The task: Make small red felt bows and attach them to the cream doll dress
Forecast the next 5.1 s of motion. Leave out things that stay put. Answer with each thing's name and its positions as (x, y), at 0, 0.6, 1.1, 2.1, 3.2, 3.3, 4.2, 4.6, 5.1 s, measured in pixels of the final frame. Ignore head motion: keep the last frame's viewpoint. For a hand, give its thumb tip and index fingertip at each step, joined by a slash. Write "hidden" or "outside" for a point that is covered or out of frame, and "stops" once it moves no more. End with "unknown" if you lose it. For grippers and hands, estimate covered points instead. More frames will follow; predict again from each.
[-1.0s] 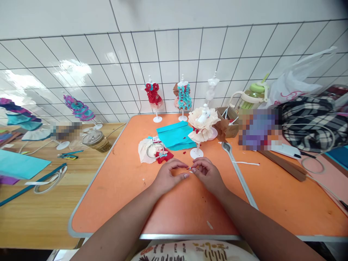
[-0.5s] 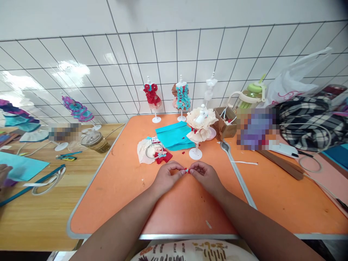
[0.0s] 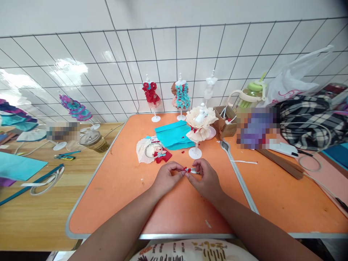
small red felt bow: (187, 170) (186, 171) (185, 171) (186, 170) (188, 170) (188, 170) (192, 166) (197, 161) (192, 123)
mini mannequin with cream dress: (200, 128) (200, 128) (200, 128) (200, 128) (200, 128) (200, 128) (200, 128) (191, 121) (182, 134)
left hand: (185, 172)/(186, 172) (186, 172)/(186, 174) (187, 172)/(186, 174) (189, 174)/(187, 171) (186, 169)/(185, 170) (185, 169)/(184, 171) (191, 154)/(188, 144) (193, 143)/(195, 144) (183, 159)/(187, 159)
right hand: (188, 173)/(193, 166) (193, 171)/(192, 168) (187, 173)/(185, 166) (190, 170)/(189, 170) (192, 170)/(192, 171) (192, 170)/(191, 169) (196, 166)/(196, 168) (202, 160)/(200, 161) (192, 127)/(194, 123)

